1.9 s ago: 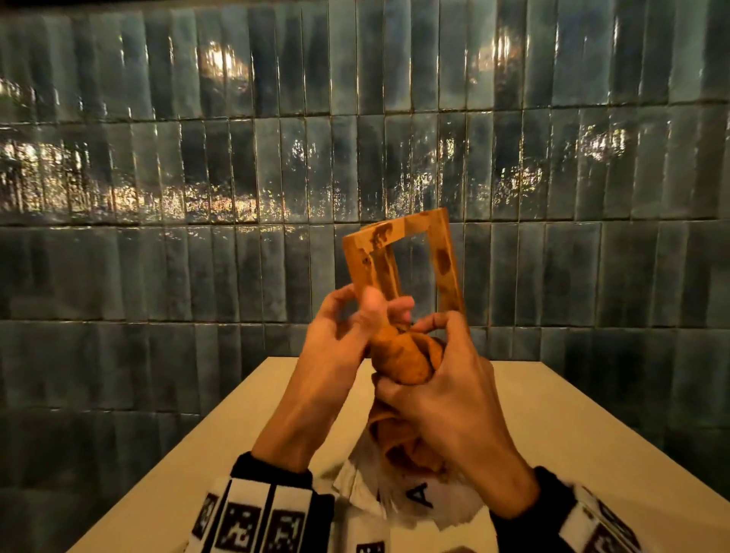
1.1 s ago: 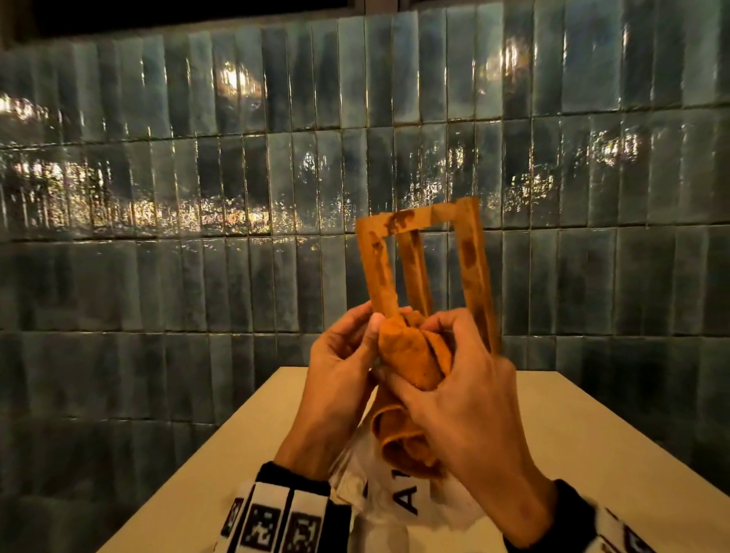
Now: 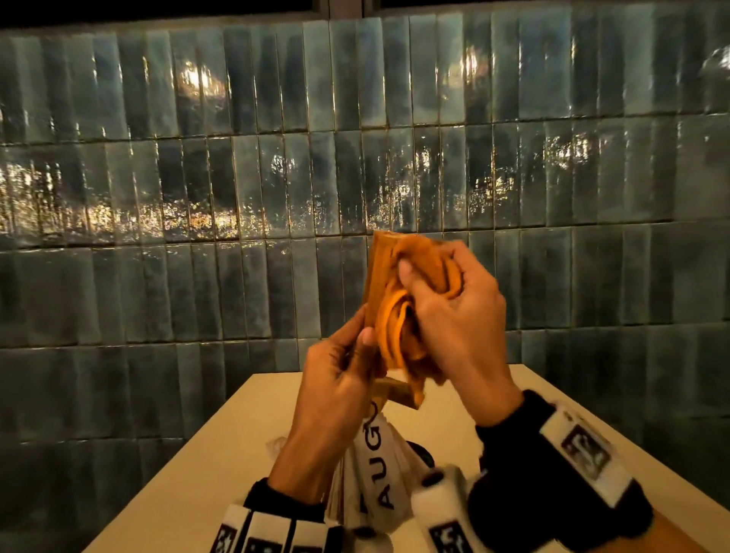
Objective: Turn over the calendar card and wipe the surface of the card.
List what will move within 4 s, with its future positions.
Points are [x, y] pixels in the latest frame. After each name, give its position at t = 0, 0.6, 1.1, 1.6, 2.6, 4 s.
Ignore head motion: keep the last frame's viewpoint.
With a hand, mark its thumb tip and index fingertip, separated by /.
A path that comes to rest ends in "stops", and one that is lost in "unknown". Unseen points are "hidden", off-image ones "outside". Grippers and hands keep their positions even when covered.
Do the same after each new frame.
wooden flip calendar stand: [382, 314] [391, 316] [398, 322] [384, 321] [397, 321] [392, 317]
orange cloth: [411, 302] [428, 296] [440, 289] [474, 313] [436, 296] [465, 380]
left hand: [377, 326]/[391, 305] [384, 334]/[401, 311] [382, 337]/[404, 324] [361, 325]/[373, 304] [384, 328]/[411, 316] [394, 364]/[409, 341]
right hand: [398, 262]/[412, 273] [416, 250]/[431, 268] [434, 242]/[445, 260] [477, 272]/[437, 267] [420, 271]/[422, 242] [431, 327]/[419, 328]

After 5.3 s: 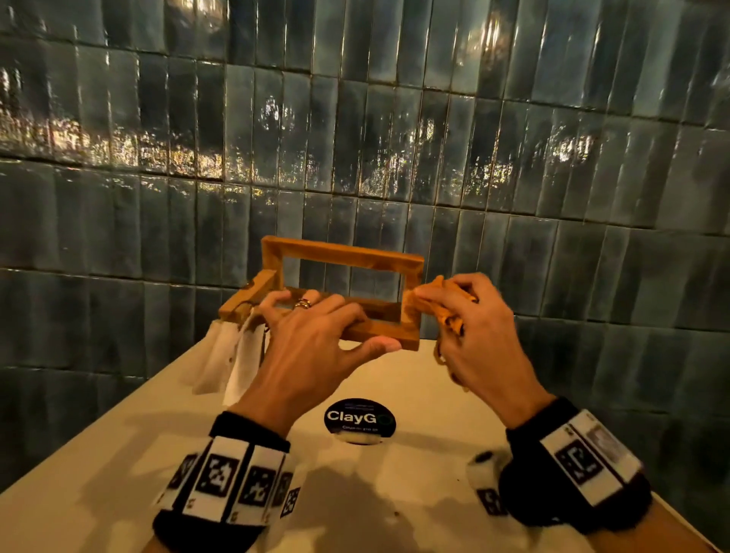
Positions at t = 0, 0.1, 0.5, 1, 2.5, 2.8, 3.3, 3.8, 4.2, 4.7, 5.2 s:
wooden flip calendar stand: [333, 294] [335, 291] [326, 276] [329, 290] [350, 314] [330, 311] [317, 295] [326, 302] [334, 289] [371, 314] [346, 302]
orange cloth: [448, 308] [448, 302] [430, 304] [430, 298] [401, 350] [390, 345] [379, 349] [387, 340] [372, 324] [412, 323] [400, 326]
left hand: [399, 335]/[367, 341] [406, 335]/[371, 344] [403, 337]/[366, 333] [413, 347]/[377, 343] [400, 310]/[362, 309] [378, 331]/[345, 303] [354, 321]/[329, 289] [374, 337]/[339, 302] [382, 329]/[356, 299] [408, 339]/[388, 315] [391, 308]/[364, 293]
right hand: [437, 318]/[420, 288] [437, 321]/[419, 290] [431, 335]/[405, 297] [423, 342]/[419, 293] [401, 322]/[386, 300] [397, 324]/[386, 309] [420, 311]/[400, 312] [402, 317]/[404, 293] [372, 315]/[359, 305] [394, 325]/[407, 313] [378, 339]/[408, 306]

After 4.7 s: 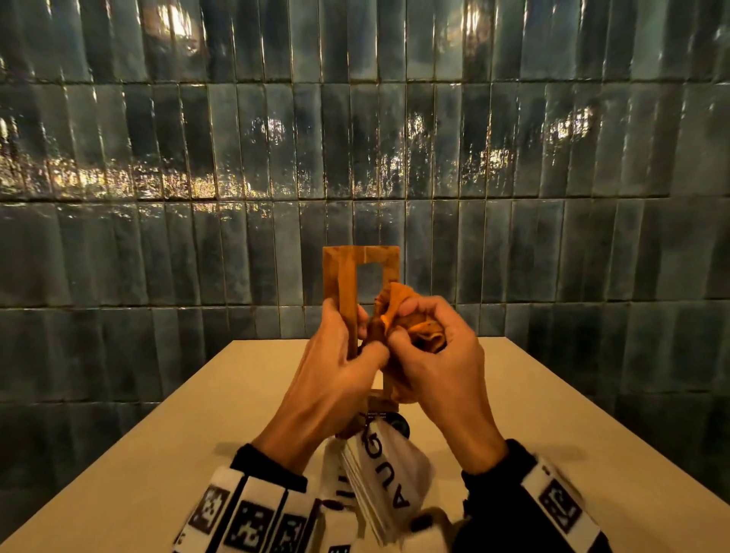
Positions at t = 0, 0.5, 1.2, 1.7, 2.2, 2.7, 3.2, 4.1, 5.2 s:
wooden flip calendar stand: [356, 319] [330, 309] [335, 322] [378, 302] [387, 318] [369, 322] [354, 315] [332, 307] [361, 314]
orange cloth: [401, 325] [391, 329] [392, 347] [457, 281] [463, 326] [445, 305] [432, 296] [396, 339] [428, 399]
left hand: [397, 342]/[376, 319] [379, 311]/[348, 298] [351, 309]/[336, 307] [369, 327]/[370, 340] [406, 355]/[394, 355] [392, 351]/[377, 352] [381, 338]/[365, 338] [363, 322]/[352, 337] [360, 313]/[376, 327]
right hand: [384, 329]/[395, 314] [369, 345]/[397, 307] [382, 345]/[387, 322] [423, 285]/[450, 243] [429, 329]/[435, 282] [422, 309]/[423, 280] [404, 299]/[413, 273] [382, 294]/[376, 298] [422, 344]/[414, 346]

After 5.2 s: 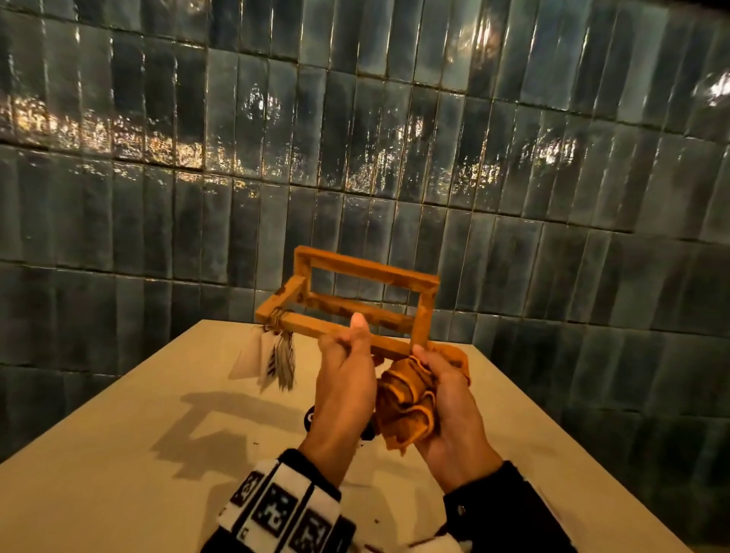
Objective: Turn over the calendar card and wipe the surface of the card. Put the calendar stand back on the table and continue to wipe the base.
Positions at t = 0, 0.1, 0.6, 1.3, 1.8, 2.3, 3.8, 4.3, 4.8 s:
wooden flip calendar stand: [354, 310] [347, 313] [316, 308] [304, 300] [291, 296] [291, 298] [213, 520] [213, 516] [212, 513]
orange cloth: [408, 399] [401, 408] [424, 392] [349, 394] [373, 373] [375, 363] [341, 479] outside outside
left hand: [355, 310]/[368, 324] [348, 322]/[346, 330] [282, 317]/[298, 302] [256, 302]/[281, 289] [248, 292]/[276, 280] [244, 301]/[266, 291] [211, 421]/[221, 422] outside outside
right hand: [408, 345]/[400, 346] [398, 352]/[390, 355] [399, 349]/[409, 355] [325, 392]/[313, 371] [356, 365]/[348, 346] [352, 359]/[350, 333] [327, 502]/[321, 492] outside outside

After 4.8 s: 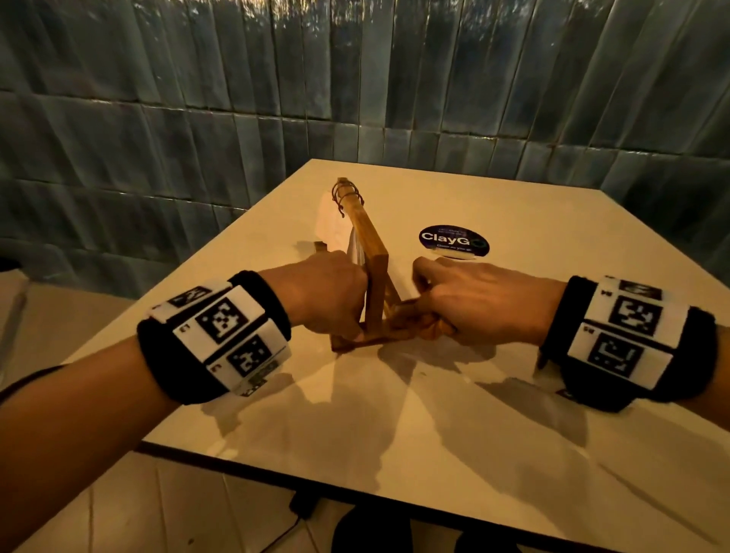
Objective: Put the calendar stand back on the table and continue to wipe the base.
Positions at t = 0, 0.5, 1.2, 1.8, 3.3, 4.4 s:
wooden flip calendar stand: [367, 271] [369, 270] [374, 274] [390, 263] [394, 265] [442, 259]
orange cloth: [420, 319] [436, 317] [446, 312] [440, 340] [497, 255] [529, 226]
left hand: [370, 332]/[354, 318] [367, 336]/[353, 325] [368, 335]/[357, 326] [372, 322]/[370, 311] [373, 323]/[385, 315] [526, 86]/[527, 89]
right hand: [417, 326]/[399, 323] [417, 319]/[404, 309] [437, 310]/[417, 311] [434, 341]/[403, 335] [472, 250]/[457, 267] [573, 195]/[534, 207]

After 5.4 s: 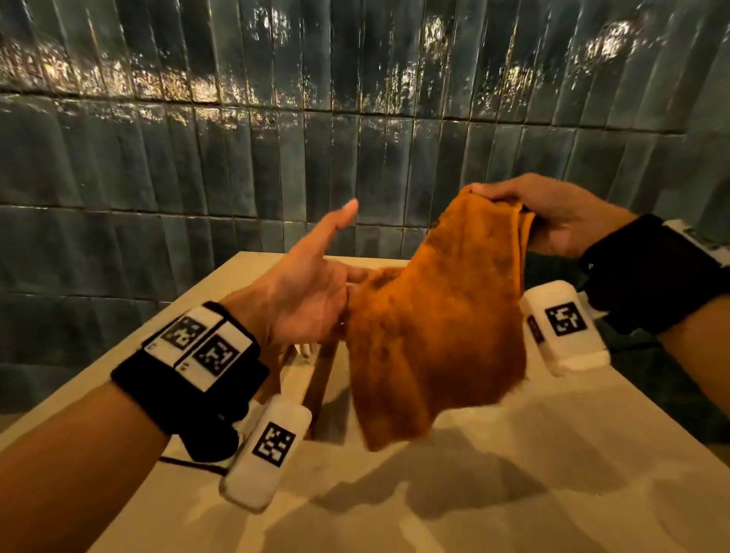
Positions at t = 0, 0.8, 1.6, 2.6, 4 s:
wooden flip calendar stand: [308, 371] [308, 371] [308, 371] [287, 363] [254, 343]
orange cloth: [445, 319] [354, 311] [446, 345] [329, 398] [380, 370]
left hand: [359, 211]/[406, 288] [382, 249]/[406, 228] [348, 257]/[368, 263] [267, 423]/[273, 403] [205, 347]/[241, 297]
right hand: [470, 190]/[462, 198] [391, 353]/[391, 287] [452, 270]/[438, 285] [316, 404]/[298, 388] [346, 344]/[328, 323]

